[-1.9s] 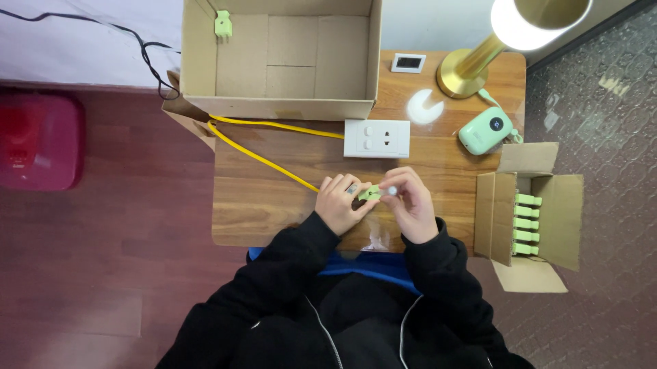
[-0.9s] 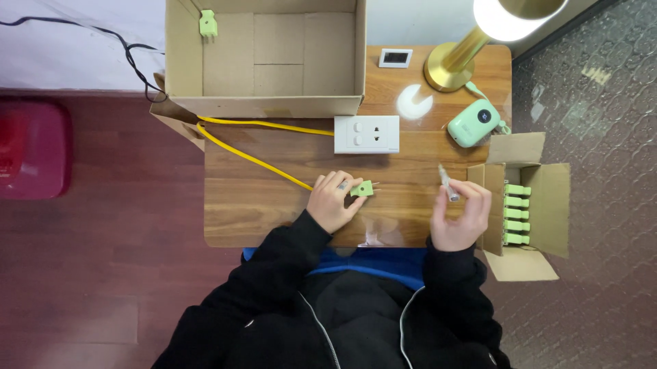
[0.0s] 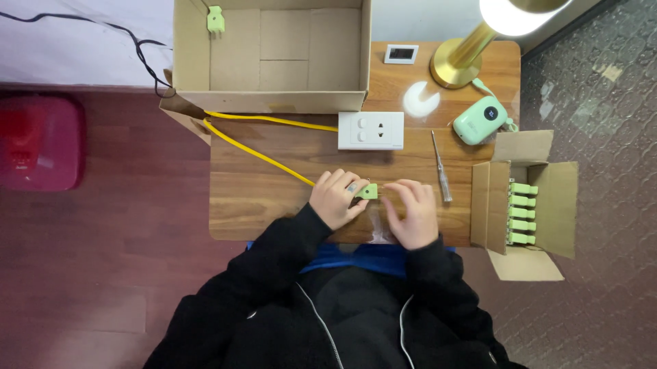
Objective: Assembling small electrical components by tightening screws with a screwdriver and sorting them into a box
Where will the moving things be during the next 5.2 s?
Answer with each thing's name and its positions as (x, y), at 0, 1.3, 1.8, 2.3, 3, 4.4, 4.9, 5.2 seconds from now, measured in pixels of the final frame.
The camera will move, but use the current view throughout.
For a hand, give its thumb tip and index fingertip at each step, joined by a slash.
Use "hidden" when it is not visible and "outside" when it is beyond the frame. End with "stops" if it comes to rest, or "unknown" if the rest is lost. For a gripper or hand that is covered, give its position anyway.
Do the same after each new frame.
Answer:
green plug cover: (368, 191) (378, 175) (392, 169) stops
yellow cable: (261, 156) (261, 156) (262, 156) (261, 156) (261, 156) (262, 157) (272, 152) (274, 149)
left hand: (365, 202)/(366, 184) (352, 194)/(346, 194) (351, 193)/(346, 194) (351, 194)/(346, 194) (351, 194)/(346, 195) (345, 199)/(347, 196) (355, 167)/(360, 163) (359, 163)/(367, 157)
right hand: (385, 198)/(386, 186) (387, 180)/(380, 171) (401, 175)/(395, 170) (381, 191)/(381, 190) (390, 189)/(391, 189) (376, 200)/(374, 186) stops

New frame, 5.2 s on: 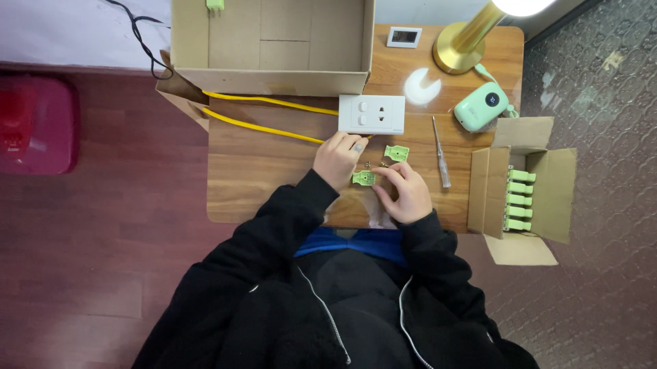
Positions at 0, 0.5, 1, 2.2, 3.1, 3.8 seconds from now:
left hand: (358, 148)/(366, 141) (353, 177)/(356, 167) (361, 185)/(359, 168) stops
right hand: (374, 185)/(373, 170) (390, 176)/(392, 174) (383, 178)/(384, 178) (376, 172)/(377, 173) (392, 162)/(396, 149) (405, 160)/(406, 145)

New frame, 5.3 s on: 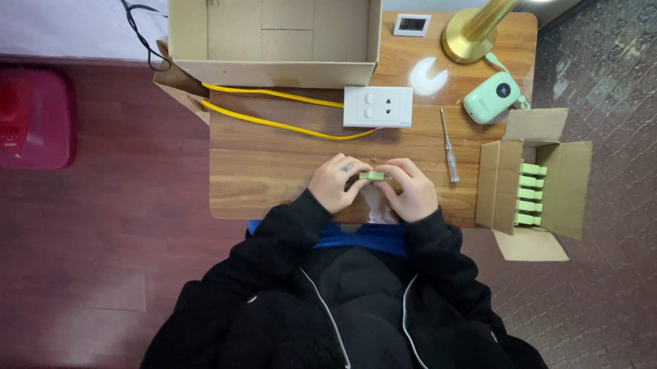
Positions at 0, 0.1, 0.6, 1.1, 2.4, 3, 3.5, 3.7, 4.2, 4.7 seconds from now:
green plug body: (372, 176) (374, 177) (371, 177) (371, 176) (373, 175) (370, 169) (361, 146) (363, 146) (370, 150) (369, 151)
green plug cover: (372, 175) (374, 176) (371, 177) (371, 176) (373, 175) (370, 169) (361, 146) (363, 146) (370, 150) (369, 151)
left hand: (368, 181)/(370, 170) (370, 177)/(373, 170) (362, 168)/(369, 163) (356, 165)/(352, 163) (371, 184)/(372, 171) (360, 178)/(369, 167) (352, 152)/(358, 143) (358, 153)/(361, 142) (365, 159)/(366, 145) (364, 162)/(366, 151)
right hand: (376, 181)/(375, 170) (379, 180)/(379, 171) (378, 183)/(381, 173) (377, 182)/(379, 169) (377, 181)/(378, 167) (398, 164)/(394, 158) (377, 162)/(383, 158) (381, 162)/(383, 160) (377, 157)/(381, 159) (370, 155)/(380, 157)

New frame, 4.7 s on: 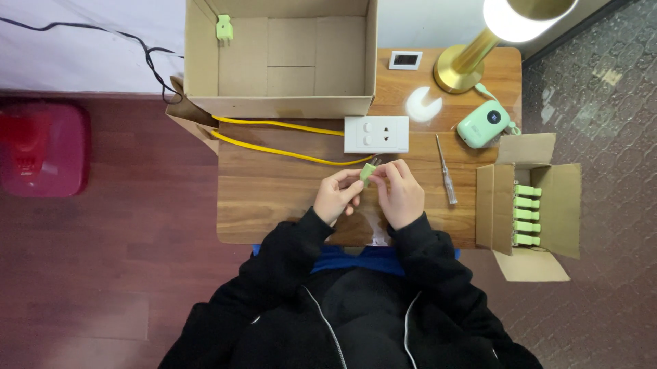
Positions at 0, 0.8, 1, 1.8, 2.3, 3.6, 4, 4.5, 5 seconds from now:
clear-handled screwdriver: (446, 171) (445, 171) (451, 174) (393, 192) stops
right hand: (369, 175)/(378, 177) (444, 184)/(456, 189) (451, 184)/(460, 187) (409, 205)/(402, 200) (406, 199)/(404, 186) (397, 200)/(395, 184) (402, 192)/(395, 186) (407, 198)/(407, 192) (404, 200)/(403, 186)

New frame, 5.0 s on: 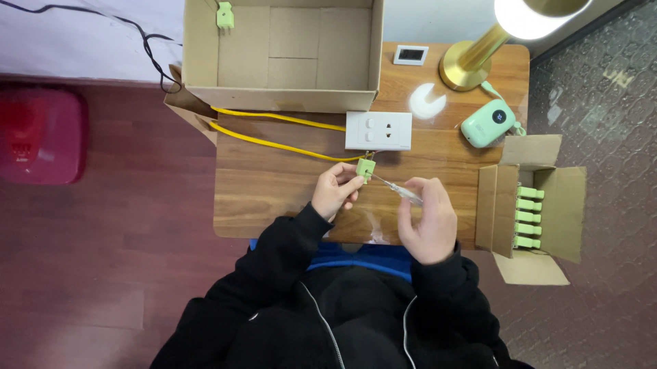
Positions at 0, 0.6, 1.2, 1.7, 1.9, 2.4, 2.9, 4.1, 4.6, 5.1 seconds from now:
clear-handled screwdriver: (394, 187) (395, 189) (394, 189) (395, 187) (395, 188) (407, 186) (443, 175) (364, 110) stops
green plug body: (365, 169) (366, 167) (366, 167) (366, 168) (367, 167) (365, 167) (365, 163) (400, 162) (554, 89) (569, 92)
green plug cover: (365, 169) (367, 170) (367, 170) (366, 170) (366, 169) (364, 167) (364, 165) (384, 164) (501, 107) hidden
left hand: (364, 178)/(363, 170) (365, 179)/(364, 170) (366, 179)/(364, 171) (366, 179)/(363, 171) (366, 179)/(363, 171) (364, 175)/(363, 167) (363, 174)/(362, 165) (381, 169)/(383, 160) (501, 120)/(499, 100) (487, 103)/(489, 110)
right hand: (406, 198)/(405, 184) (404, 193)/(400, 186) (402, 192)/(408, 199) (404, 198)/(407, 194) (406, 198)/(409, 195) (424, 195)/(427, 195) (445, 188)/(454, 186) (439, 157)/(450, 173) (414, 147)/(417, 149) (414, 135)/(419, 137)

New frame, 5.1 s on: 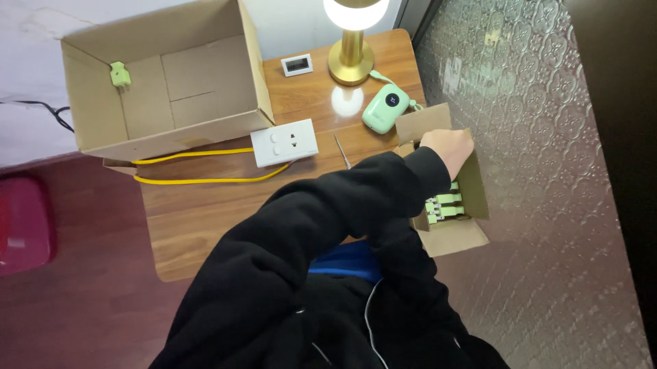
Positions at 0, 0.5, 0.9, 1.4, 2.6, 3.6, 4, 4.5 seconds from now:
clear-handled screwdriver: (344, 155) (344, 155) (344, 155) (344, 155) (344, 155) (406, 211) (416, 212) (376, 224)
green plug body: (473, 179) (489, 203) (500, 220) stops
green two-pin plug: (120, 75) (120, 75) (120, 75) (120, 75) hidden (326, 259) (326, 252) (322, 253)
left hand: (453, 146)/(455, 152) (448, 154)/(451, 157) (349, 167)/(340, 167) (306, 195)/(305, 186) (225, 83)/(218, 77) (344, 243)/(336, 244) (347, 240)/(339, 238) (351, 241)/(345, 223)
right hand: (389, 177)/(393, 178) (379, 175)/(385, 175) (393, 173)/(401, 167) (439, 198)/(445, 192) (428, 214)/(430, 208) (411, 224)/(422, 222) (417, 222)/(430, 229) (370, 224)/(375, 219)

